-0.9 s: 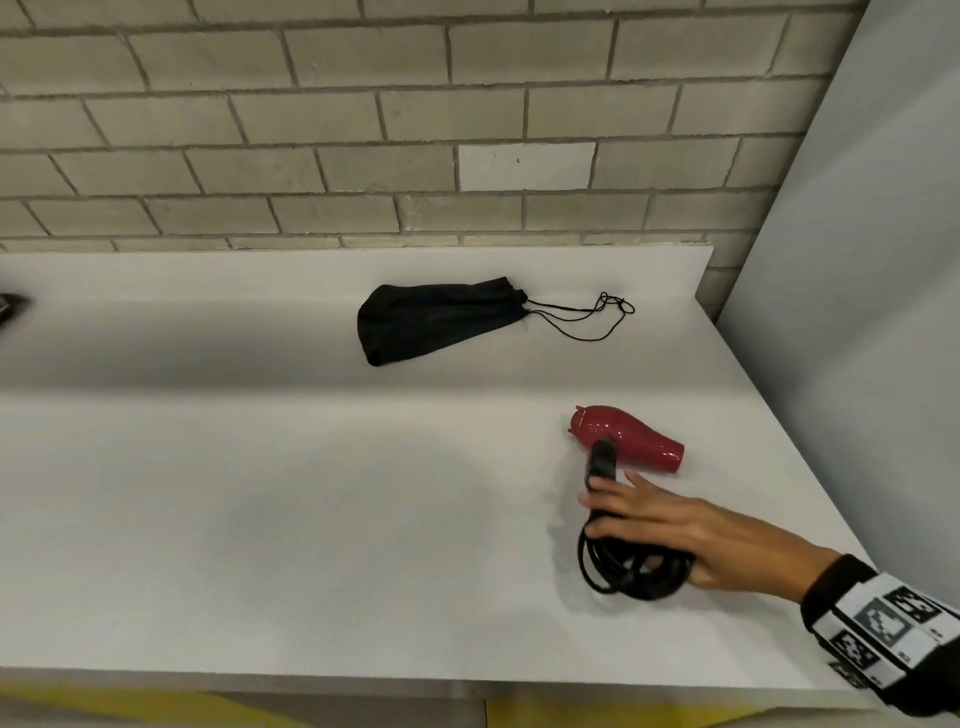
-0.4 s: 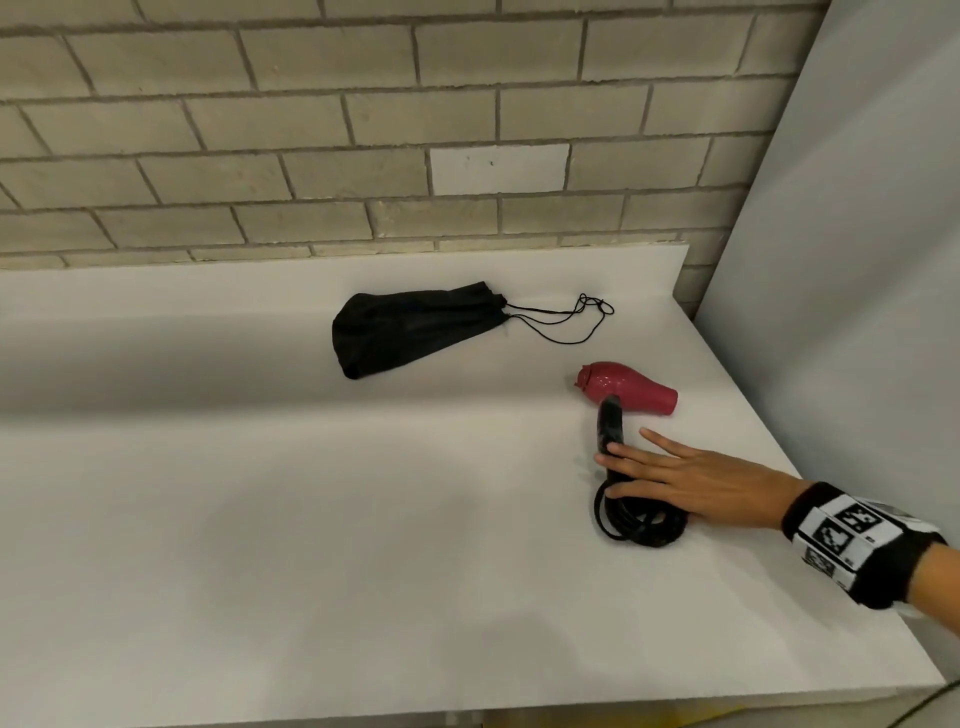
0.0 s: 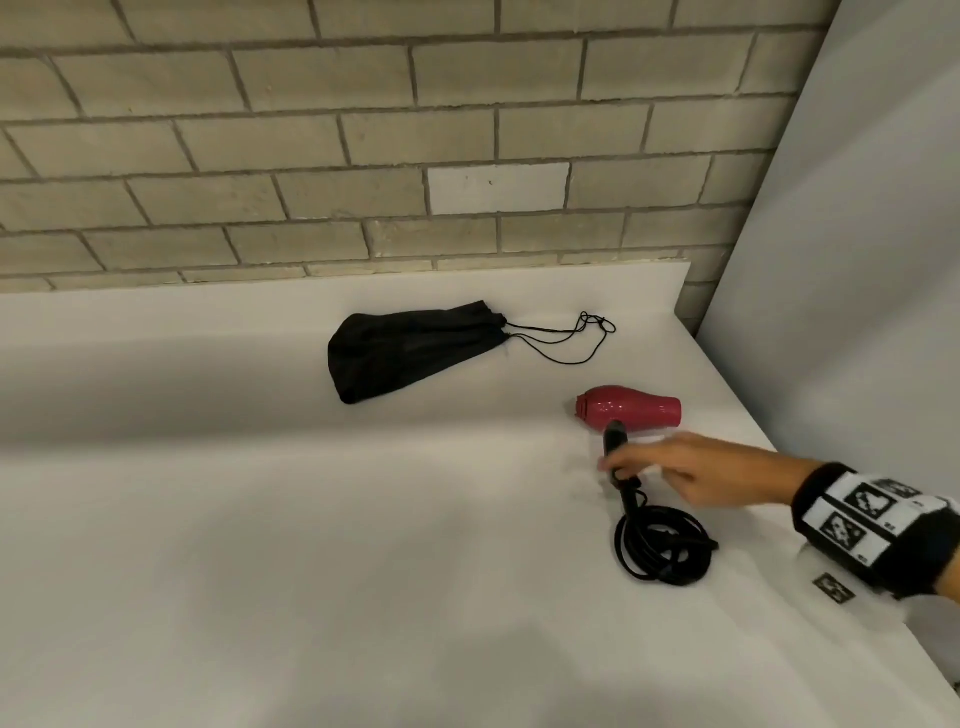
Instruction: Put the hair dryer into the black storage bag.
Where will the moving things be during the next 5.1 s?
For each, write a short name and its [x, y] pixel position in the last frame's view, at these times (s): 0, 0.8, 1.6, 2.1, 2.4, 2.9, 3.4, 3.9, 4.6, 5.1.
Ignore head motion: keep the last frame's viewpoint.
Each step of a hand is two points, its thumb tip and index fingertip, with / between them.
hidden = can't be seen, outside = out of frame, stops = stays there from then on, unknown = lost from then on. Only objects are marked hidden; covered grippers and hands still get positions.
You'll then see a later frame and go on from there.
black drawstring storage bag: [406, 348] hidden hidden hidden [364, 563] [378, 555] [442, 513] [377, 517] stops

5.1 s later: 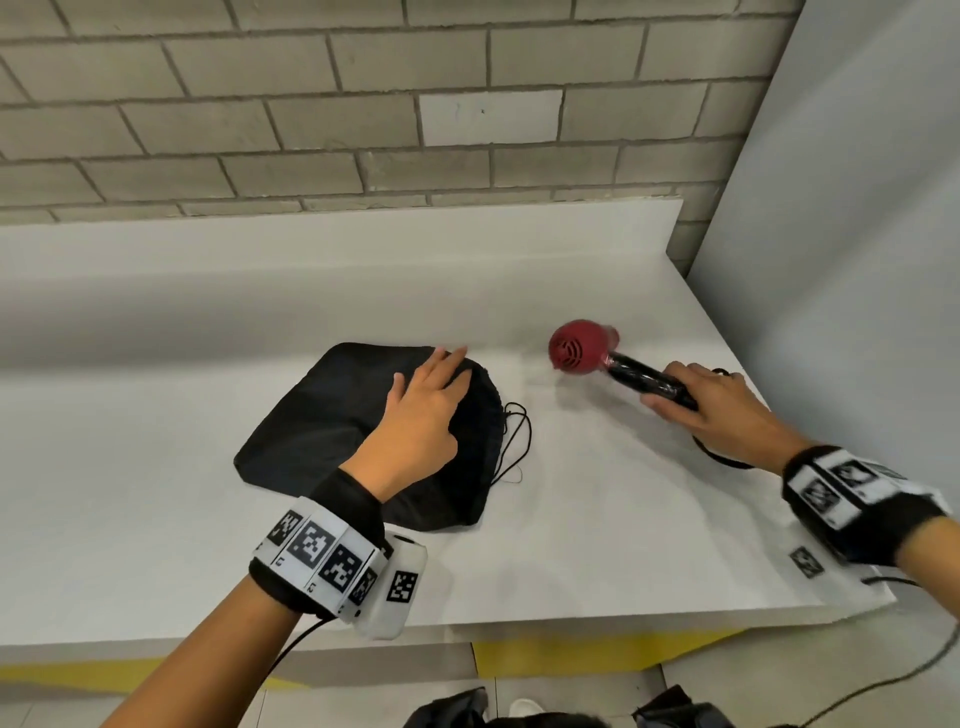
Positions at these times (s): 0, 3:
black drawstring storage bag: [372, 423] [454, 417]
left hand: [430, 425]/[467, 363] [496, 562]/[516, 545]
right hand: [643, 396]/[666, 402] [535, 422]/[536, 420]

